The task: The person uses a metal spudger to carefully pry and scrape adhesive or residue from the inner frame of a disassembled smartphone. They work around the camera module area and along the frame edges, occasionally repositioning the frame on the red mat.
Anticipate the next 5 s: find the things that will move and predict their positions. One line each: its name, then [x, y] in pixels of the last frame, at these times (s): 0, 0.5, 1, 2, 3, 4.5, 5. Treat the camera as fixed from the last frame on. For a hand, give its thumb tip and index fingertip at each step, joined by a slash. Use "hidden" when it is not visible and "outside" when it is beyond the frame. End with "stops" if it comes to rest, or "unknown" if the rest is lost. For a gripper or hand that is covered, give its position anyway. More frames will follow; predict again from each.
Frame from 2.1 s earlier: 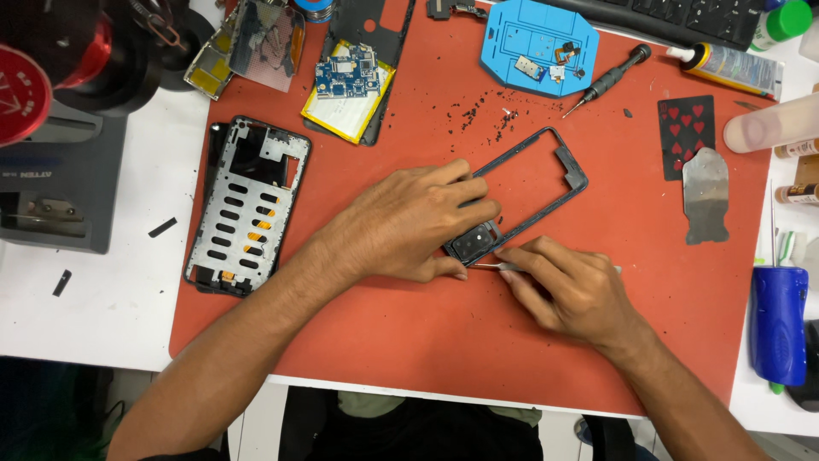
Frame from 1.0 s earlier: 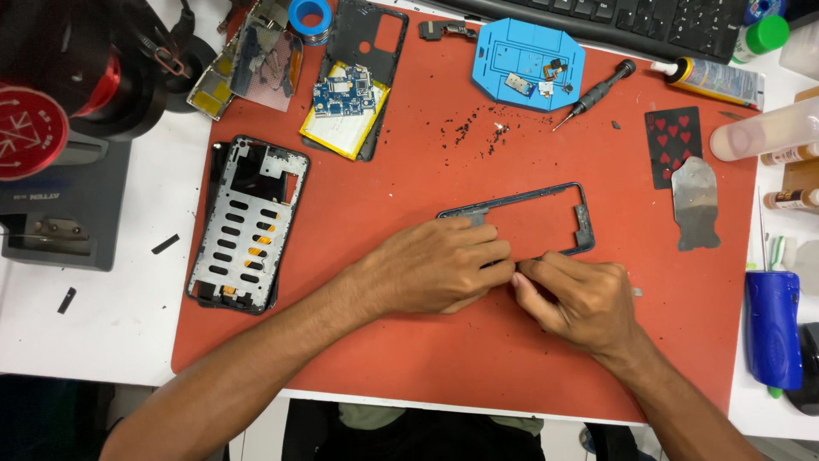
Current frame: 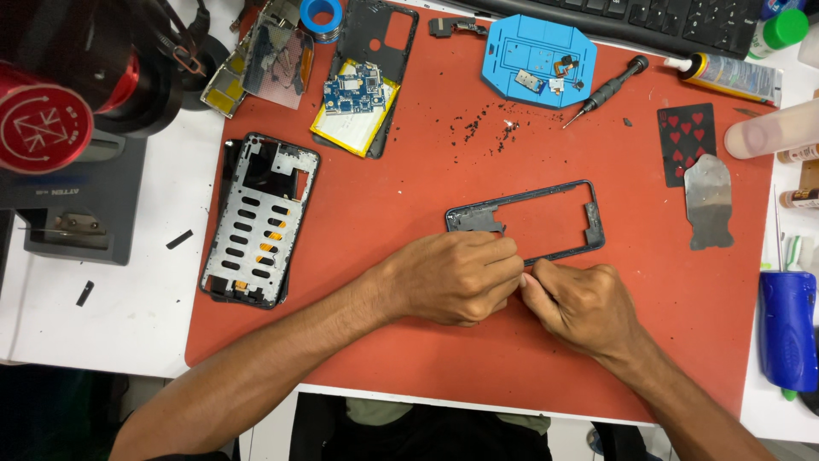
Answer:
metal tweezers (spudger): hidden hidden hidden [581, 242] [571, 265] [567, 282] [566, 281]
left hand: [511, 282]/[501, 274] [526, 273]/[504, 273] [531, 267]/[511, 267] [510, 184]/[501, 193] [457, 288]/[510, 249] [443, 280]/[497, 271] [443, 281]/[497, 269]
right hand: [527, 274]/[555, 302] [538, 266]/[556, 294] [540, 257]/[558, 289] [566, 233]/[556, 222] [532, 268]/[531, 266] [525, 274]/[543, 291] [525, 273]/[522, 276]

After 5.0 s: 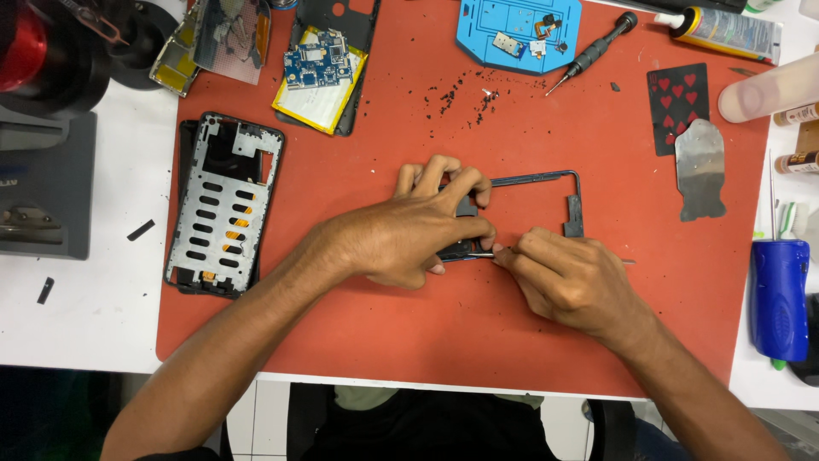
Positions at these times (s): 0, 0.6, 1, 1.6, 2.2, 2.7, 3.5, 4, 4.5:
left hand: [425, 262]/[480, 248] [426, 264]/[481, 248] [426, 260]/[480, 247] [438, 274]/[487, 248] [430, 267]/[480, 242] [433, 269]/[478, 242] [433, 275]/[481, 242] stops
right hand: [508, 251]/[506, 254] [504, 250]/[524, 267] [509, 245]/[508, 255] [500, 253]/[513, 261] [502, 250]/[520, 269] [494, 253]/[503, 258] [505, 257]/[493, 248] [507, 251]/[499, 241] [505, 250]/[503, 237]

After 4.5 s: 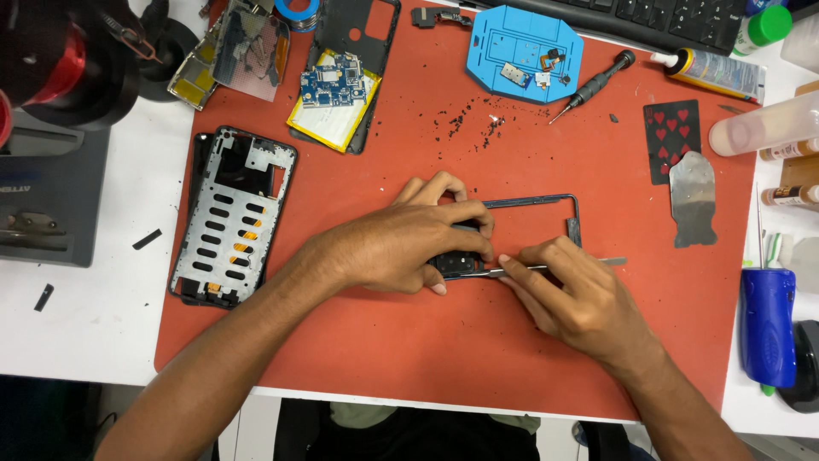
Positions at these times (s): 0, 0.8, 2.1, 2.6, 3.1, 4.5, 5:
black phone inner frame: [504, 236] [504, 235] [496, 219] [494, 211] [496, 214] [495, 229] [494, 232]
left hand: [436, 295]/[486, 261] [436, 294]/[482, 256] [440, 298]/[476, 241] [446, 301]/[475, 232] [443, 300]/[473, 246] stops
right hand: [508, 270]/[507, 257] [504, 274]/[509, 258] [506, 270]/[516, 256] [510, 271]/[509, 255] [525, 254]/[529, 261] [509, 265]/[520, 251] [518, 255]/[537, 275]

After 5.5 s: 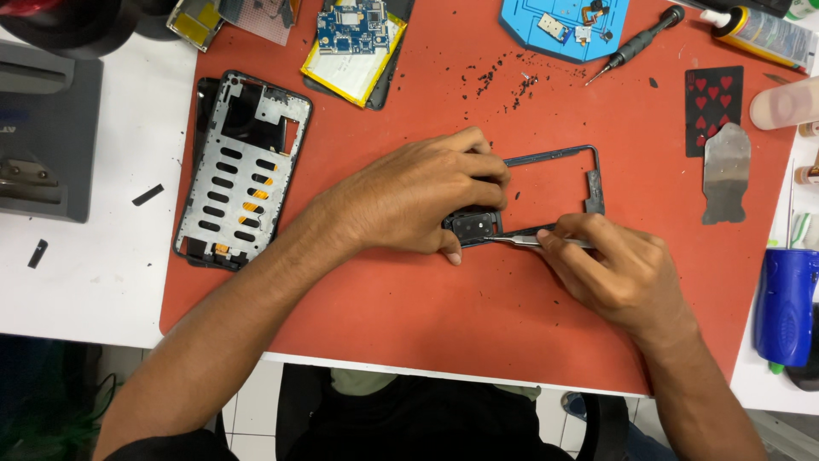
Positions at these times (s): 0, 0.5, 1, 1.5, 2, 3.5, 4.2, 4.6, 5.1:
black phone inner frame: [522, 197] [523, 194] [541, 195] [541, 195] [541, 195] [528, 196] [523, 197] stops
metal tweezers (spudger): [571, 242] [574, 242] [588, 243] [599, 263] [595, 260] [567, 246] [554, 249] [547, 249] [541, 256]
left hand: [455, 272]/[490, 211] [454, 270]/[492, 211] [530, 238]/[515, 231] [522, 251]/[526, 251] [517, 247]/[526, 249] [456, 242]/[496, 215] [451, 256]/[489, 220] [450, 252]/[487, 226] [449, 250]/[487, 225]
right hand: [548, 231]/[559, 246] [555, 230]/[565, 248] [559, 235]/[549, 226] [541, 257]/[545, 262] [541, 254]/[553, 268] [527, 246]/[521, 247] [516, 251]/[503, 246] [515, 247]/[498, 248] [503, 251]/[496, 254]

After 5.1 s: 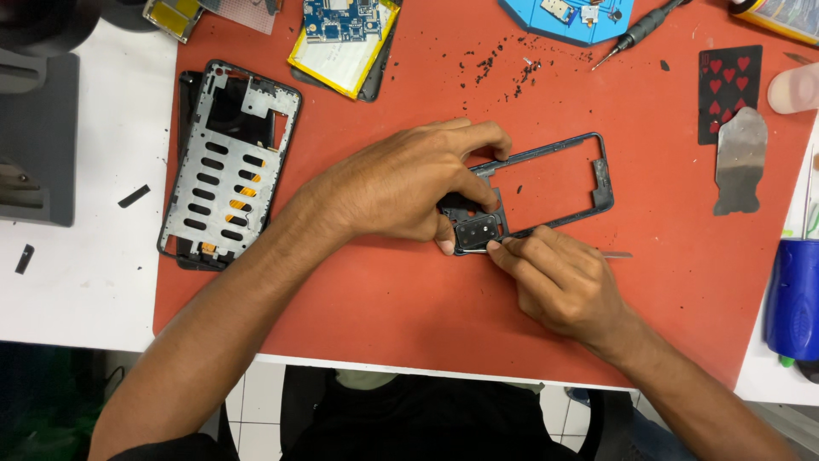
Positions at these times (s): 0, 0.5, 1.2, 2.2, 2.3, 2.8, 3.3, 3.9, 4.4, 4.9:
black phone inner frame: [525, 193] [524, 195] [524, 199] [536, 221] [536, 221] [536, 221] [536, 221] [531, 212] [544, 172] [506, 156]
metal tweezers (spudger): [546, 252] [544, 261] [536, 255] [594, 239] [594, 236] [594, 222] [574, 248] [620, 235] [644, 227] [614, 239]
left hand: [450, 247]/[489, 220] [449, 249]/[483, 222] [451, 245]/[489, 223] [514, 204]/[514, 215] [512, 215]/[511, 208] [497, 137]/[480, 138] [488, 179]/[489, 154] [469, 295]/[500, 228] [513, 272]/[503, 207] [508, 262]/[491, 194]
right hand: [506, 248]/[499, 251] [508, 253]/[501, 249] [500, 257]/[505, 263] [558, 226]/[548, 214] [559, 223]/[551, 212] [552, 209]/[544, 201] [537, 244]/[534, 236] [579, 238]/[593, 215] [602, 224]/[614, 210] [575, 240]/[581, 223]

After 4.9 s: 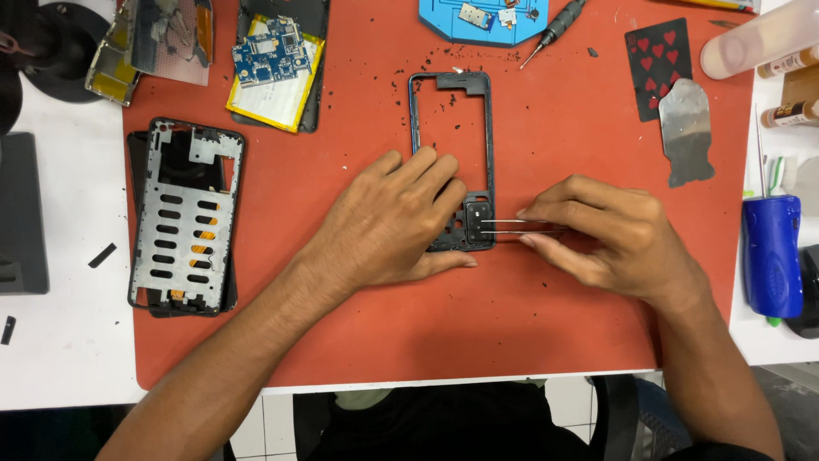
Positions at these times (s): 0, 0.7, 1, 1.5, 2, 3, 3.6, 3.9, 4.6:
metal tweezers (spudger): [561, 228] [562, 247] [560, 246] [555, 249] [558, 249] [559, 240] [555, 240] [559, 242] [566, 229]
left hand: [472, 263]/[442, 201] [468, 259]/[443, 207] [474, 261]/[443, 204] [478, 258]/[442, 203] [479, 256]/[441, 204] [476, 261]/[443, 206] [475, 265]/[451, 203] [472, 264]/[496, 199] [477, 261]/[471, 197]
right hand: [525, 234]/[527, 217] [530, 247]/[538, 250] [528, 246]/[536, 250] [525, 247]/[527, 247] [521, 253]/[517, 242] [527, 244]/[515, 236] [521, 247]/[513, 237] [519, 236]/[513, 240] [523, 240]/[519, 217]

